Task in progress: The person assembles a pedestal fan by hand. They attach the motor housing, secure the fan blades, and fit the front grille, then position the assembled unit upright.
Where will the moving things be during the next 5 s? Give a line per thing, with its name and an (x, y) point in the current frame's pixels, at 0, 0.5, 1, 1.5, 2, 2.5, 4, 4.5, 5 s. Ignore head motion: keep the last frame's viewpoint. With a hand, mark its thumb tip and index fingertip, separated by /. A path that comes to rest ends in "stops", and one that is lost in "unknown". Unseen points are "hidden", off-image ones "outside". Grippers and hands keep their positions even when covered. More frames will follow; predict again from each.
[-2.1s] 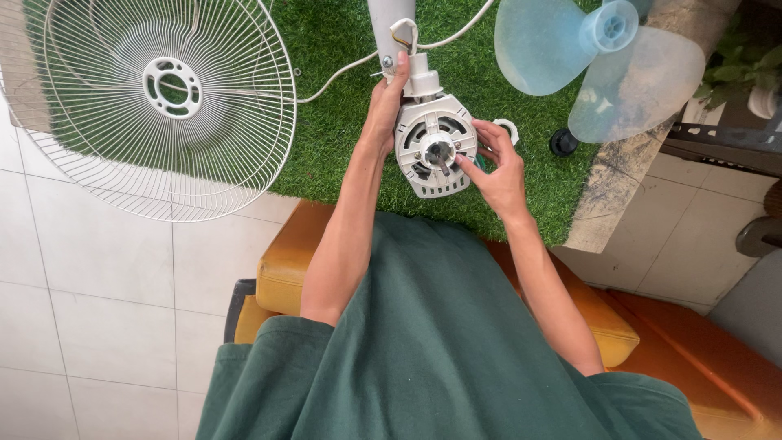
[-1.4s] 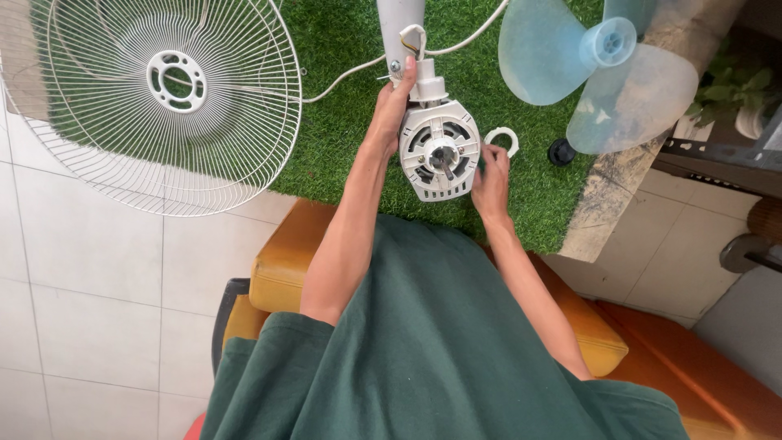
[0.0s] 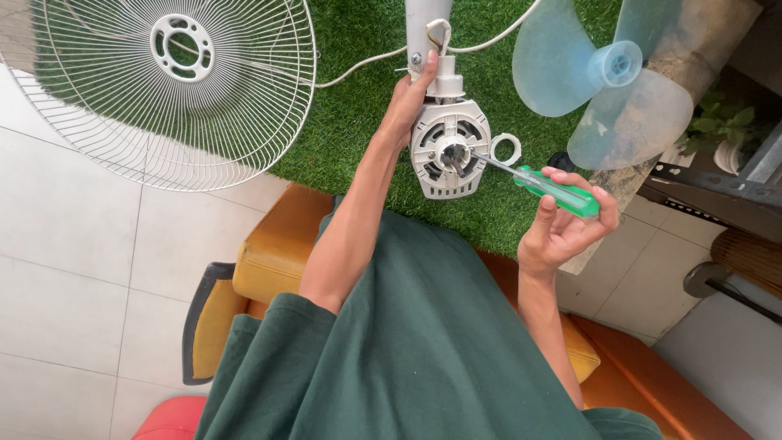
green-handled screwdriver: (539, 185) (542, 183) (533, 179) (524, 185) (506, 184) (516, 182) stops
left hand: (434, 63)/(438, 79) (435, 62)/(437, 79) (436, 63)/(439, 79) (434, 61)/(442, 79) (437, 62)/(450, 81) stops
right hand: (548, 195)/(595, 188) (551, 194)/(600, 187) (530, 189)/(586, 179) (559, 220)/(538, 176) (511, 209)/(531, 176) (548, 211)/(538, 175) (564, 207)/(532, 175) (521, 201)/(551, 179) (541, 215)/(539, 183)

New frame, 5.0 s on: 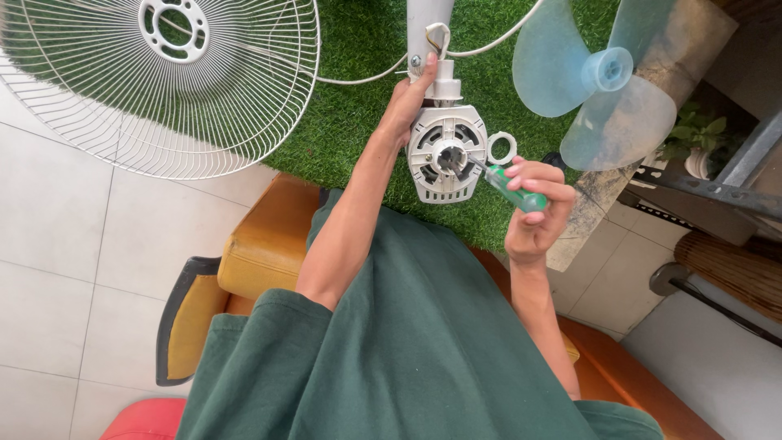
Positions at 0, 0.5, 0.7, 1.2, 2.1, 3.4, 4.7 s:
right hand: (533, 217)/(531, 186) (572, 208)/(537, 167) (559, 208)/(537, 177) (550, 225)/(551, 185) (555, 219)/(524, 188) (527, 204)/(549, 177) (506, 214)/(557, 206)

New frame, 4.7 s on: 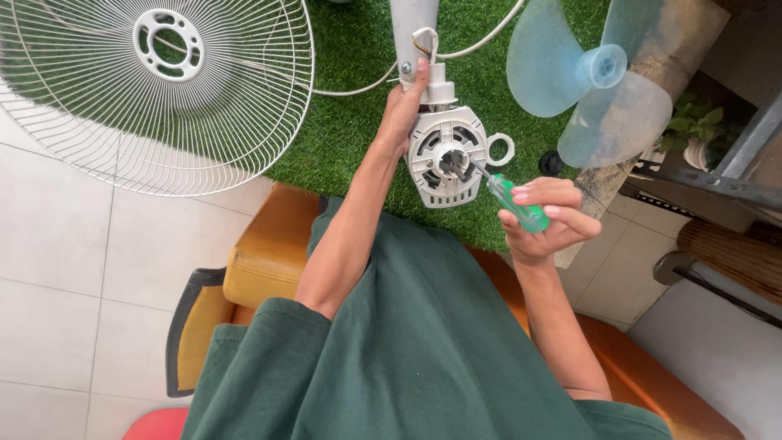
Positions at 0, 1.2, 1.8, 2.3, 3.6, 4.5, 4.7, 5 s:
green-handled screwdriver: (508, 196) (517, 192) (510, 204) (511, 181) (550, 205) (500, 176) (518, 181) (518, 179)
left hand: (423, 65)/(435, 86) (420, 71)/(428, 90) (423, 73)/(427, 92) (423, 68)/(429, 89) (421, 62)/(431, 87) (428, 69)/(432, 91) (438, 69)/(440, 96) (440, 72)/(440, 97)
right hand: (501, 216)/(552, 206) (567, 223)/(532, 186) (510, 218)/(529, 190) (525, 211)/(537, 180) (549, 216)/(582, 206) (492, 175)/(502, 164) (513, 174)/(523, 158) (507, 175)/(525, 159)

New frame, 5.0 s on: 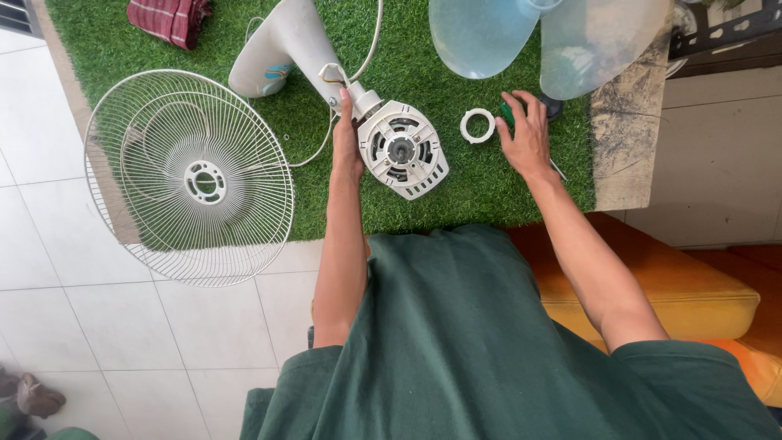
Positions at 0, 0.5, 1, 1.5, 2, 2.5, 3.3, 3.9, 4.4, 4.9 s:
green-handled screwdriver: (511, 120) (523, 139) stops
white plastic ring nut: (477, 125) (479, 121) (421, 131) (381, 149) (381, 150) (383, 149) (381, 152) (382, 151) stops
left hand: (345, 93)/(373, 106) (345, 97)/(365, 100) (329, 140)/(316, 131) (383, 173)/(356, 144) (381, 170)/(358, 145) (367, 157)/(364, 136) (377, 166)/(361, 141) (369, 142)/(343, 122) (384, 161)/(341, 133) (377, 145)/(338, 118)
right hand: (495, 124)/(505, 96) (474, 146)/(491, 105) (420, 165)/(433, 108) (386, 177)/(389, 125) (388, 182)/(391, 125) (391, 184)/(401, 132) (403, 143)/(388, 131) (418, 166)/(408, 147) (400, 133)/(383, 124) (424, 160)/(408, 140)

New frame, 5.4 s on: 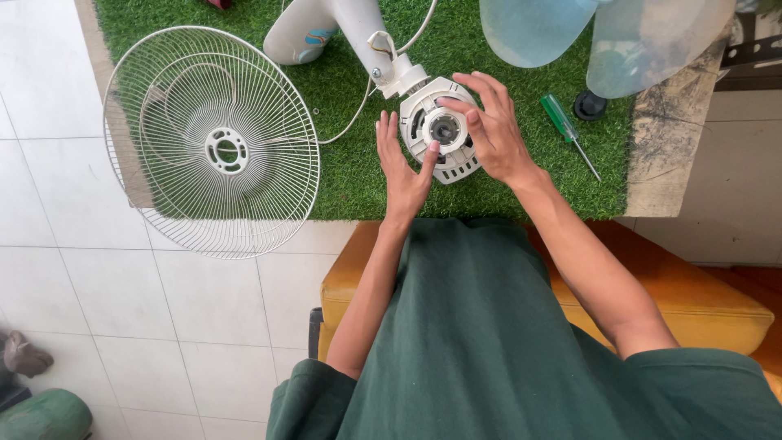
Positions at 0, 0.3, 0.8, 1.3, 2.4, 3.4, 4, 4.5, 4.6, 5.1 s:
white plastic ring nut: (445, 130) (443, 129) (442, 131) (439, 128) (441, 133) (444, 130) (442, 137) (441, 147) (440, 147) (448, 140)
left hand: (436, 145)/(392, 113) (427, 132)/(386, 103) (429, 115)/(382, 85) (456, 153)/(419, 110) (449, 159)/(431, 109) (441, 152)/(433, 111) (429, 137)/(414, 110) (429, 152)/(391, 128) (426, 147)/(387, 125) (437, 127)/(389, 103)
right hand: (470, 115)/(445, 102) (480, 127)/(453, 110) (482, 155)/(463, 129) (464, 117)/(436, 105) (477, 163)/(464, 134) (453, 153)/(453, 107) (458, 165)/(469, 122) (459, 142)/(439, 122) (462, 145)/(442, 124) (475, 153)/(464, 124)

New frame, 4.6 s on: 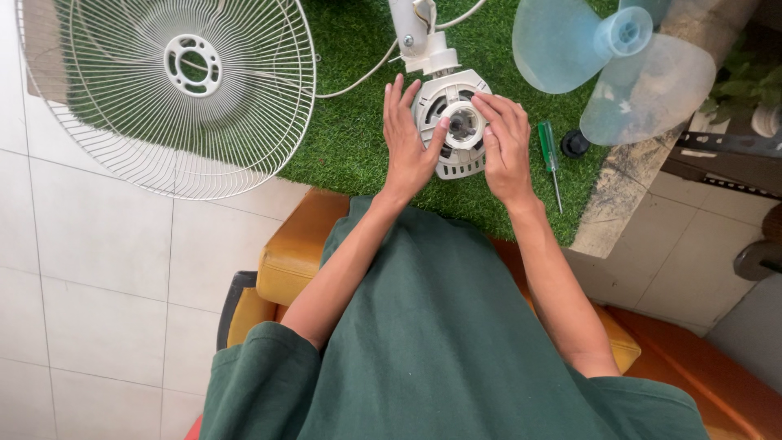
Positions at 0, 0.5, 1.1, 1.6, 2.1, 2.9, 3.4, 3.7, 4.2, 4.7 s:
white plastic ring nut: (462, 125) (469, 121) (473, 116) (476, 115) stops
left hand: (446, 120)/(415, 82) (461, 105)/(423, 60) (458, 113)/(421, 76) (457, 121)/(413, 87) (460, 107)/(409, 67) (474, 97)/(422, 52) (458, 127)/(410, 92) (458, 124)/(402, 87) (463, 111)/(409, 70) (475, 99)/(422, 38)
right hand: (486, 131)/(474, 102) (494, 143)/(493, 110) (508, 119)/(494, 89) (518, 107)/(471, 92) (530, 118)/(488, 98) (519, 158)/(501, 124) (516, 104)/(475, 84) (518, 105)/(473, 96) (531, 116)/(492, 100) (528, 141)/(504, 115)

